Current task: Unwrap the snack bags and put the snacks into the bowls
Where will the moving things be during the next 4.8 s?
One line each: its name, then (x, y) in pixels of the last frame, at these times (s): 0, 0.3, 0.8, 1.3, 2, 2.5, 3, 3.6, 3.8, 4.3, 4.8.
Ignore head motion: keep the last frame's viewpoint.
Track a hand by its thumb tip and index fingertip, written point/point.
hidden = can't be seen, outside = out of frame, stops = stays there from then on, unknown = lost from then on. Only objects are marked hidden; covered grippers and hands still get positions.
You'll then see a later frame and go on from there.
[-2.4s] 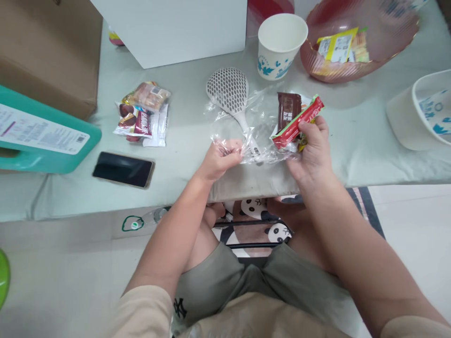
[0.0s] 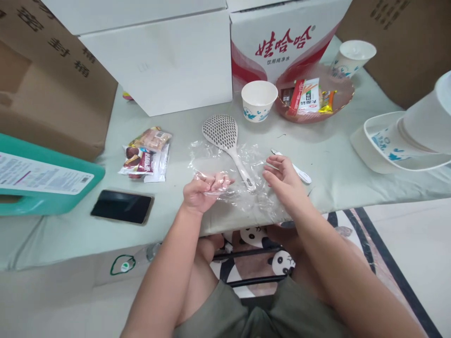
clear plastic wrap: (233, 178) (231, 187) (231, 194) (226, 189) (225, 190) (245, 179) (241, 173) (241, 172) (241, 169) (246, 172) (253, 173)
left hand: (217, 188)/(200, 193) (215, 193)/(200, 194) (196, 185)/(183, 191) (195, 183)/(184, 188) (188, 185)/(176, 190) (216, 183)/(216, 176) (201, 160)/(202, 160) (201, 156)/(200, 162) (210, 168)/(202, 168) (197, 175)/(182, 164) (225, 204)/(233, 199)
right hand: (262, 171)/(269, 161) (259, 170)/(270, 155) (272, 166)/(272, 167) (269, 156)/(271, 158) (267, 163)/(268, 167) (286, 146)/(287, 147) (273, 165)/(294, 140) (277, 174)/(291, 144) (280, 172)/(292, 145) (282, 171)/(294, 146) (283, 172)/(294, 149)

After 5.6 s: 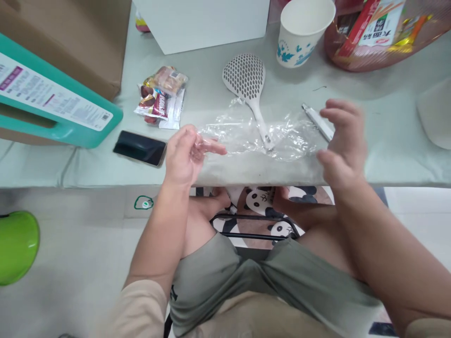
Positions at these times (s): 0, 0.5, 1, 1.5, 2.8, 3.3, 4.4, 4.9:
clear plastic wrap: (257, 135) (258, 134) (271, 140) (267, 140) (284, 143) (278, 144) (261, 150) (268, 148)
left hand: (199, 124)/(199, 149) (173, 98)/(204, 124) (231, 115)/(228, 125) (226, 110)/(220, 124) (233, 161)/(233, 131) (216, 168)/(214, 153) (211, 122)/(197, 105) (225, 143)/(220, 117)
right hand: (306, 145)/(313, 116) (318, 139)/(290, 154) (344, 107)/(304, 125) (313, 126)/(305, 133) (340, 119)/(329, 124) (347, 120)/(335, 124) (322, 122)/(312, 133) (327, 118)/(317, 127)

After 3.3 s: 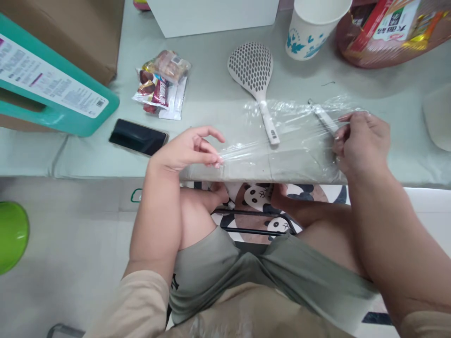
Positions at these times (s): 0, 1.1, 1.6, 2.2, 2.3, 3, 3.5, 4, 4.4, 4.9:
clear plastic wrap: (285, 139) (266, 145) (273, 144) (266, 133) (266, 131) (263, 128) (274, 126) (263, 124) (266, 124) (267, 121)
left hand: (221, 162)/(218, 146) (216, 114)/(201, 95) (230, 137)/(225, 109) (217, 123)/(206, 93) (215, 119)/(199, 90) (215, 123)/(213, 107) (211, 107)/(205, 110) (212, 101)/(206, 108) (233, 116)/(221, 95) (229, 112)/(211, 84)
right hand: (355, 118)/(344, 121) (330, 119)/(319, 129) (335, 114)/(324, 124) (316, 131)/(339, 96) (313, 134)/(325, 109) (307, 137)/(309, 121) (348, 118)/(351, 122) (312, 129)/(328, 115) (305, 130)/(323, 111) (306, 129)/(317, 124)

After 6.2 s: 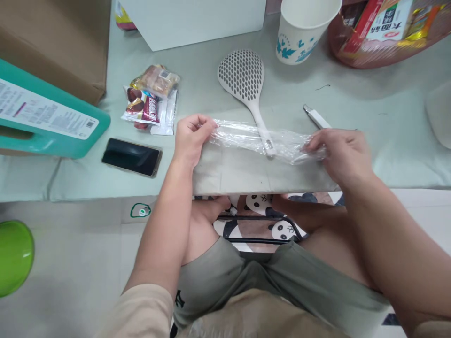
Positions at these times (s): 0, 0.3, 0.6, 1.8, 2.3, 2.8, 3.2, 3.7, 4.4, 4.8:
clear plastic wrap: (261, 140) (260, 133) (268, 129) (273, 126) (272, 123) (256, 142) (242, 153) (274, 165) (281, 176) (267, 172)
left hand: (215, 120)/(209, 126) (219, 130)/(208, 115) (224, 129)/(214, 114) (227, 137)/(229, 126) (220, 122)/(220, 117) (219, 118)/(210, 120) (214, 113)/(197, 97) (264, 159)/(275, 135) (283, 198)/(285, 192) (250, 138)/(273, 147)

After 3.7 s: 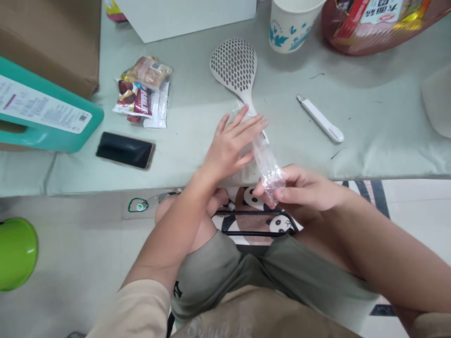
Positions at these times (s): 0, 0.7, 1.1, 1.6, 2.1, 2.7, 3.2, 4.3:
clear plastic wrap: (263, 155) (270, 166) (255, 161) (265, 151) (269, 147) (262, 155) (263, 147) hidden
left hand: (255, 150)/(266, 125) (267, 184)/(272, 180) (235, 125)/(263, 137) (262, 165)/(265, 130) (269, 160)/(277, 131) (271, 166)/(271, 147) (271, 147)/(269, 150) (299, 16)/outside
right hand: (273, 196)/(255, 198) (278, 151)/(268, 149) (260, 187)/(266, 197) (267, 151)/(268, 172) (272, 170)/(276, 173) (259, 168)/(271, 181) (263, 153)/(265, 143) (312, 75)/(303, 86)

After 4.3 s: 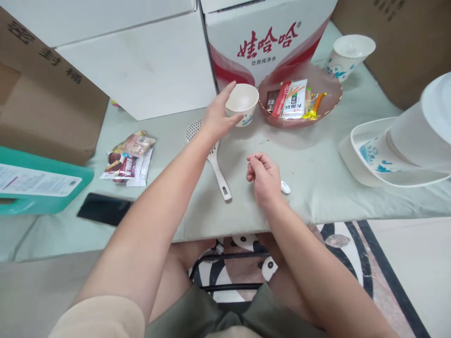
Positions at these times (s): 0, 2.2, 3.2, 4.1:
wrapped bundle of maroon and white snacks: (127, 167) (127, 171) (147, 180) (212, 181)
wrapped bundle of tan and yellow snacks: (137, 145) (137, 145) (137, 138) (148, 137)
left hand: (243, 113)/(240, 87) (129, 174)/(108, 167) (124, 188)/(135, 168) (199, 195)/(200, 172)
right hand: (249, 158)/(248, 161) (121, 283)/(148, 294) (185, 205)/(197, 198) (215, 200)/(219, 181)

